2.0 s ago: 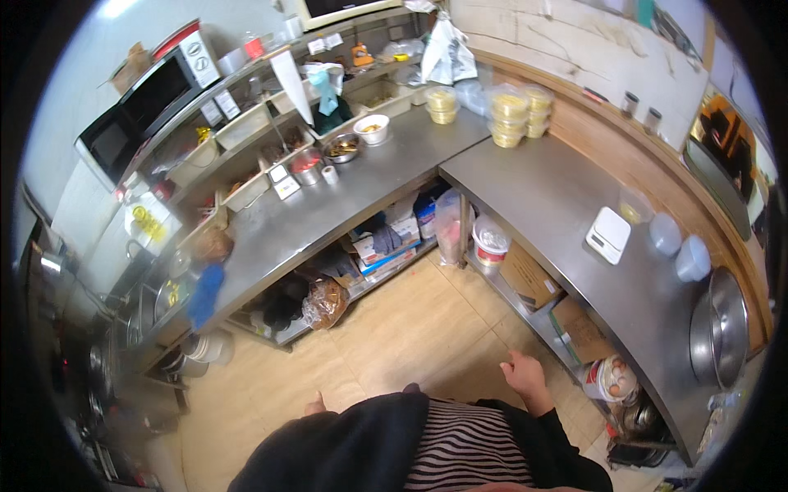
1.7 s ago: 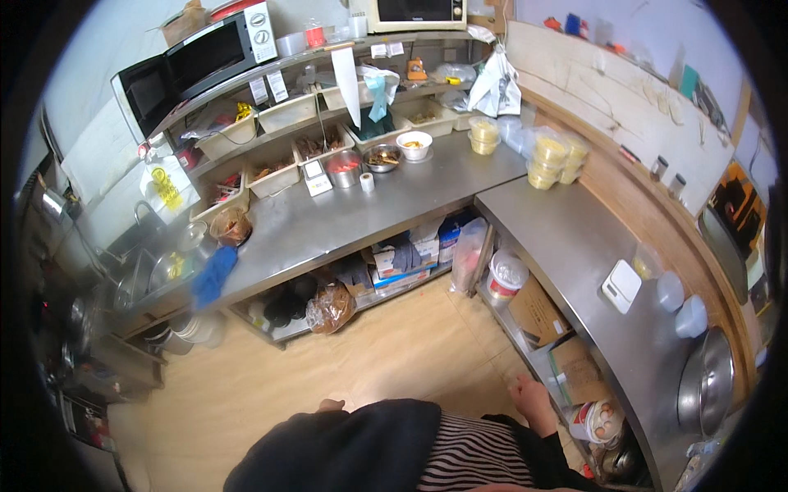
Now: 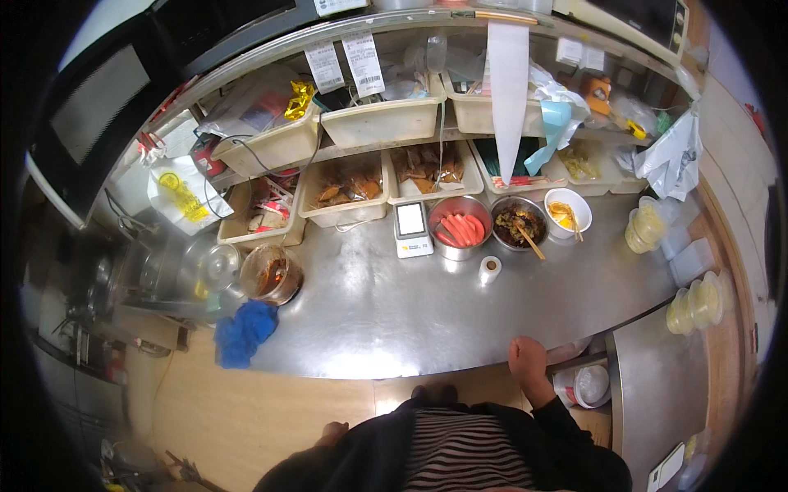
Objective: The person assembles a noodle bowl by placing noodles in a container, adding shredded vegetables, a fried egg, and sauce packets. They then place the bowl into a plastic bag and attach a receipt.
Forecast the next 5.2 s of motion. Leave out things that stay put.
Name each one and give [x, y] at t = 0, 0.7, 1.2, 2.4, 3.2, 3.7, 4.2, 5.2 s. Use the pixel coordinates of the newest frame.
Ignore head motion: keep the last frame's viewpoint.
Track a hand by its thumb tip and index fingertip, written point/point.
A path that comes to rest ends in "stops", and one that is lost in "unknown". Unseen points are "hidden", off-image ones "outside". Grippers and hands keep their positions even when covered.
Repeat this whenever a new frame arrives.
cream microwave's door: [622, 18] [622, 18] [622, 18] [622, 18] [622, 18] [622, 18] [622, 18] outside
left hand: [347, 432]/[344, 429] [363, 56]/[347, 67] [361, 58]/[362, 60] [360, 54]/[362, 57] [342, 49]/[344, 53] [334, 82]/[325, 77] [397, 90]/[387, 80] [635, 71]/[628, 52]
right hand: [511, 343]/[518, 352] [510, 353]/[524, 364] [515, 352]/[528, 362] [511, 347]/[522, 357] [504, 345]/[512, 352] [620, 214]/[621, 214] [658, 80]/[663, 64] [698, 113]/[708, 111]

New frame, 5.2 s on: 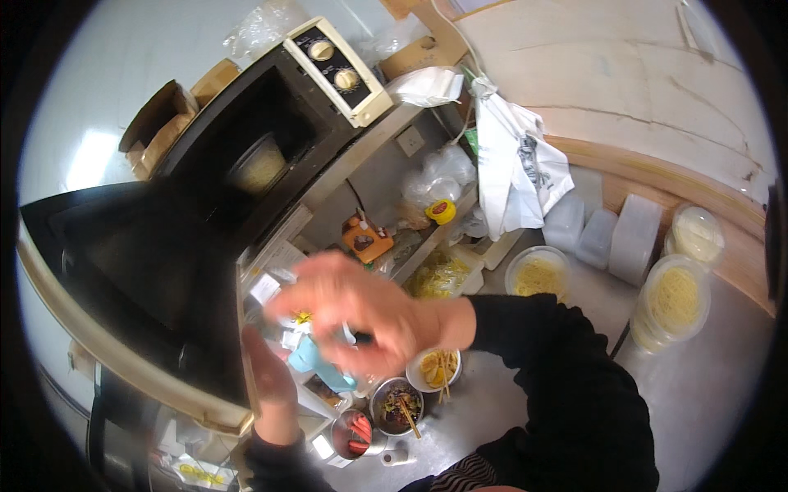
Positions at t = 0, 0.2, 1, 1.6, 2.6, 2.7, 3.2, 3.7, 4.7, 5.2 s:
cream microwave's door: [142, 295] [141, 310] [231, 209] stops
clear plastic bowl of noodles: [259, 166] [259, 166] hidden hidden outside outside outside outside outside outside
clear round plastic lid: [255, 159] [255, 159] hidden hidden outside outside outside outside outside outside
left hand: [264, 328]/[249, 309] [250, 347]/[241, 339] [346, 392]/[321, 378] [284, 236]/[304, 216] outside outside outside outside outside outside
right hand: [321, 322]/[314, 315] [276, 179]/[271, 157] [393, 120]/[397, 114] [492, 117]/[490, 105] outside outside outside/[366, 490] outside/[362, 490] outside [371, 489]/outside

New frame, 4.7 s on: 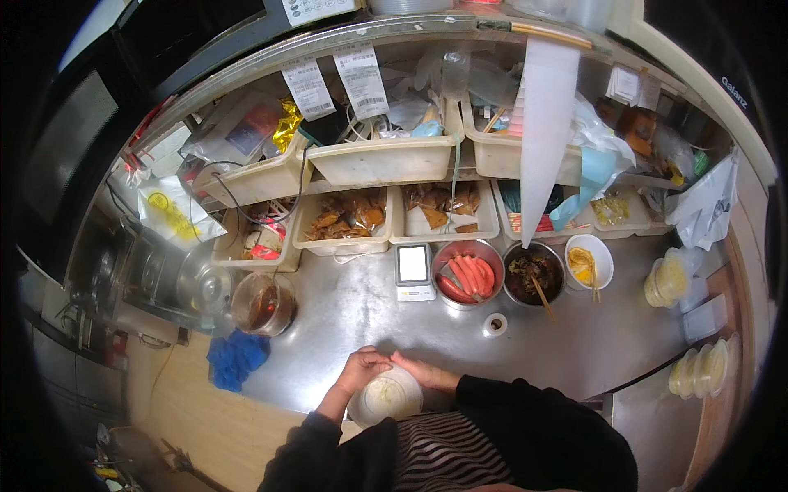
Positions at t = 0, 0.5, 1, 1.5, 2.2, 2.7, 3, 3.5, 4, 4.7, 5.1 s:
clear plastic bowl of noodles: [385, 395] [398, 389] [395, 386] [397, 378] [399, 376] [394, 347] [388, 342] [386, 336] [361, 352] [248, 481] outside
clear round plastic lid: [385, 394] [397, 389] [395, 386] [397, 379] [401, 376] [394, 343] [389, 338] [386, 332] [427, 306] hidden hidden
left hand: [391, 370]/[390, 363] [414, 366]/[419, 358] [414, 366]/[421, 362] [403, 347]/[407, 345] [365, 370]/[364, 367] [393, 389]/[370, 367] [396, 374]/[364, 354] [393, 360]/[365, 348] [347, 371]/[347, 361] outside outside
right hand: [398, 353]/[385, 373] [420, 349]/[400, 352] [423, 352]/[407, 348] [419, 352]/[408, 350] [426, 354]/[433, 351] [426, 343]/[432, 348] [418, 342]/[419, 347] [403, 353]/[404, 355] [457, 336]/[457, 337] [291, 388]/[282, 374] [212, 473]/[204, 465]

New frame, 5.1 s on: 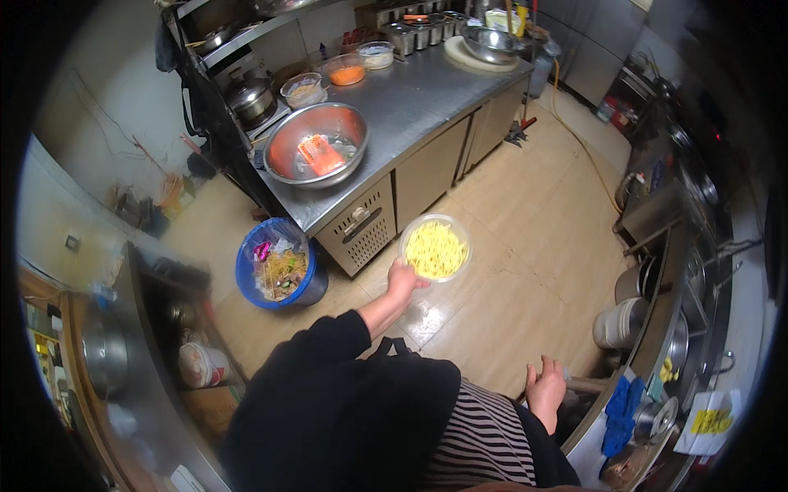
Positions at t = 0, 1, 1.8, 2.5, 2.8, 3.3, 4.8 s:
clear plastic bowl of noodles: [436, 248] [389, 104] stops
orange plastic grater: [321, 154] [321, 154] [321, 154] [321, 154] [321, 154] [299, 151] [270, 178]
clear disposable plastic glove: [320, 151] [320, 151] [325, 146] [321, 138] [336, 124] [346, 159] [369, 127]
handful of shredded cucumber: hidden [353, 178] [353, 178] [353, 178] [353, 178] [353, 178] [345, 126]
left hand: [412, 267]/[415, 255] [361, 163]/[350, 148] [326, 124]/[321, 118] [343, 124]/[341, 124] [353, 135]/[349, 136] [293, 159]/[295, 162] [270, 182]/[271, 183]
right hand: [534, 370]/[546, 359] [437, 119]/[434, 113] [325, 143]/[315, 138] [322, 117]/[310, 126] [331, 90]/[311, 110] [332, 160]/[327, 163] [352, 128]/[339, 125]

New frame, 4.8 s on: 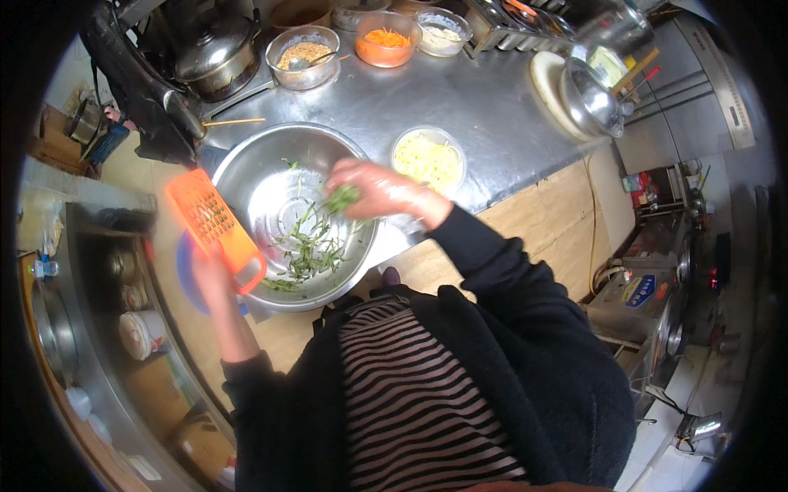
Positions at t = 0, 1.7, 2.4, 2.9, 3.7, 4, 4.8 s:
clear plastic bowl of noodles: [427, 161] [427, 161] [398, 133] [399, 122] stops
orange plastic grater: [214, 228] [291, 219] stops
clear disposable plastic glove: [379, 193] [452, 124] [377, 55] [426, 42] [405, 39] [388, 48] [438, 112]
handful of shredded cucumber: [341, 198] [387, 123] stops
pinch of shredded carrot: hidden hidden [364, 54] [407, 50] [405, 144] stops
pinch of shredded carrot: hidden hidden hidden hidden hidden [374, 51] [414, 134]
left hand: [213, 241]/[215, 235] [381, 204]/[378, 201] [393, 183]/[399, 185] [396, 166]/[402, 171] [405, 158]/[403, 166] stops
right hand: [350, 210]/[332, 197] [432, 101]/[437, 104] [371, 57]/[367, 51] [403, 46]/[396, 45] [389, 33]/[389, 34] [377, 44]/[375, 42] [421, 113]/[408, 104]

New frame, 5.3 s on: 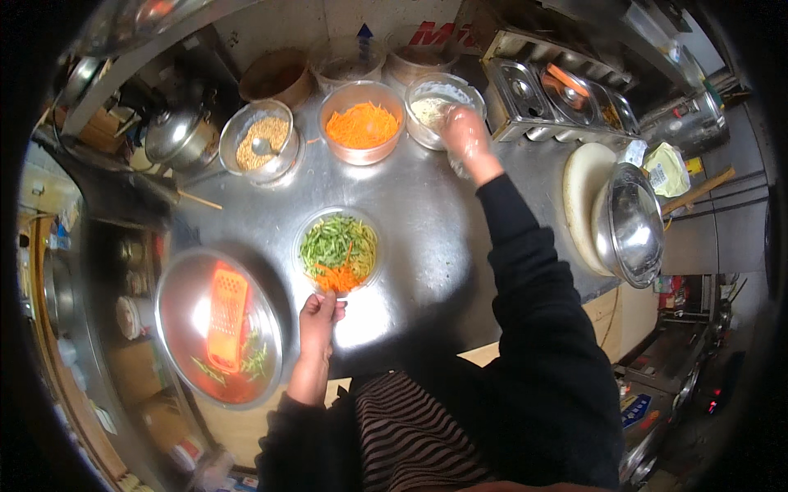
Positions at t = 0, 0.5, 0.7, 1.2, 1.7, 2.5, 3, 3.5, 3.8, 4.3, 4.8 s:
clear plastic bowl of noodles: [339, 251] [338, 253] [338, 252] [339, 251] [341, 253] [345, 252] [345, 254] [345, 254] [345, 254] [381, 235] [385, 190]
clear disposable plastic glove: [467, 137] [452, 122] [467, 109] [486, 101] [417, 241] [438, 212] [332, 347] [404, 292] [374, 308] [254, 340] [251, 318]
handful of white bean sprouts: [432, 113] [431, 116] [440, 111] [449, 92] [356, 252] [380, 267] stops
left hand: [329, 292]/[334, 297] [331, 296]/[333, 302] [332, 296]/[334, 302] [334, 295]/[337, 300] [341, 293]/[346, 292] [336, 294]/[339, 304] [265, 338]/[274, 342] [319, 308]/[320, 306] [304, 315]/[316, 310] [240, 356]/[244, 353] [285, 366]/[279, 368]
right hand: [437, 124]/[440, 120] [437, 118]/[440, 116] [443, 105]/[446, 103] [457, 89]/[457, 85] [385, 241]/[372, 225] [403, 207]/[398, 196] [330, 362]/[307, 341] [378, 289]/[398, 250] [341, 327]/[346, 267] [411, 285]/[405, 278] [413, 217]/[399, 210]

